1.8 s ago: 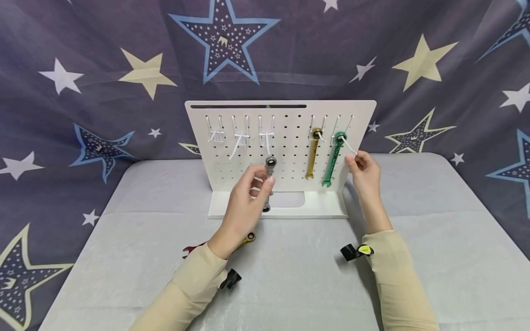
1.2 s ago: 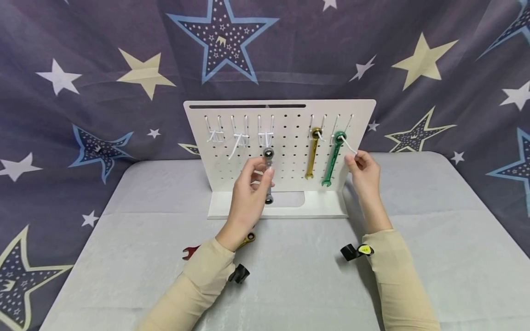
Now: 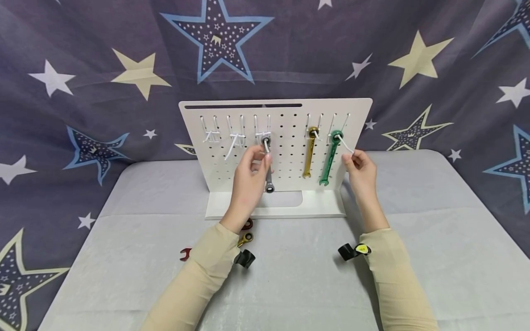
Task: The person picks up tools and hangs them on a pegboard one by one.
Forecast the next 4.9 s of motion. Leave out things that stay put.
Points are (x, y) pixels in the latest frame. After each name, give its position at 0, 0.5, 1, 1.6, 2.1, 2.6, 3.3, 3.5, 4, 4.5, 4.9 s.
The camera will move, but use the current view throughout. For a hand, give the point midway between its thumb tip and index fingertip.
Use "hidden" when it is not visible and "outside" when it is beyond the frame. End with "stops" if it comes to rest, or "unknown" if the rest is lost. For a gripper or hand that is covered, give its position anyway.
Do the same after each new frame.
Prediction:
silver double ring wrench: (268, 166) (267, 163) (267, 162) (265, 159) (260, 158) (259, 156) (263, 155) stops
left hand: (265, 154) (264, 150) (264, 148) (262, 150) (256, 153) (252, 154) (242, 177) (239, 183) (226, 196) (223, 213) (222, 226)

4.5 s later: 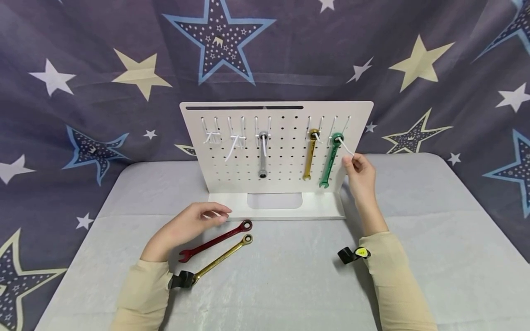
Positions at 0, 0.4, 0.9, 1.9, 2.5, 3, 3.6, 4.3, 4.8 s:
red combination wrench: (215, 241) (215, 241) (216, 241) (216, 241) (213, 239) (212, 236) (216, 235) (224, 222) (224, 214)
left hand: (223, 215) (221, 228) (221, 236) (218, 237) (214, 238) (214, 236) (219, 234) (225, 221) (224, 215)

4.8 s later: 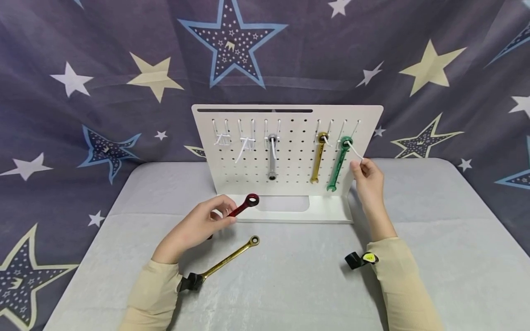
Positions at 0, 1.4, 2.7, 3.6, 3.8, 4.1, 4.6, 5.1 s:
red combination wrench: (232, 215) (225, 195) (230, 188) (235, 182) (236, 180) (237, 178) (238, 174) (239, 171)
left hand: (232, 216) (224, 191) (229, 181) (234, 174) (235, 172) (236, 171) (237, 166) (237, 164)

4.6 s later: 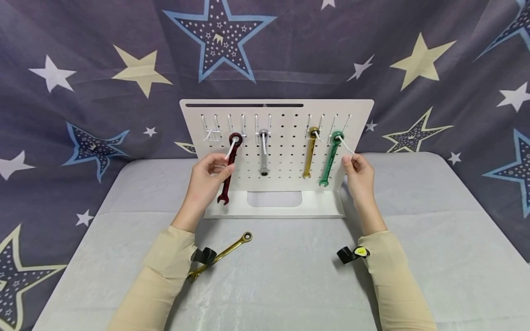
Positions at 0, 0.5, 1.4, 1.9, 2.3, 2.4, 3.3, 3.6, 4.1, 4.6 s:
red combination wrench: (229, 170) (230, 167) (236, 165) (238, 164) (240, 161) stops
left hand: (228, 163) (228, 160) (232, 161) (235, 161) (233, 161) (233, 162) (230, 175) (232, 181) (232, 199) (230, 212)

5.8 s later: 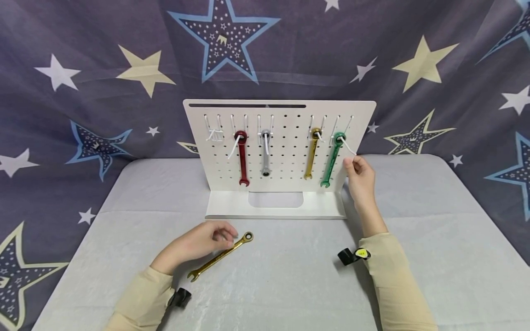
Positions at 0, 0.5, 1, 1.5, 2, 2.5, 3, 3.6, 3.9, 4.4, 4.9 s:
gold combination wrench: (220, 257) (220, 256) (221, 256) (221, 255) (221, 252) (219, 253) (218, 247) (220, 239) (221, 233) (221, 223) (219, 215)
left hand: (230, 240) (229, 249) (226, 251) (226, 250) (226, 247) (226, 246) (226, 242) (227, 232) (226, 226) (225, 216) (221, 205)

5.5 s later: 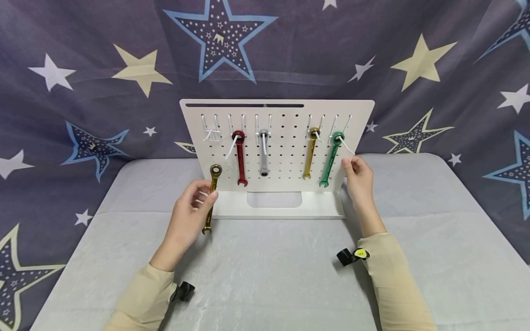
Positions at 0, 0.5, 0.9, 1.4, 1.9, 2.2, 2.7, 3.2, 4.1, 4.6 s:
gold combination wrench: (211, 200) (208, 186) (205, 180) (207, 172) (210, 170) (211, 168) (214, 164) (214, 162) (214, 158) (214, 157)
left hand: (211, 189) (207, 177) (203, 169) (204, 162) (207, 159) (208, 156) (210, 153) (210, 153) (211, 155) (210, 160)

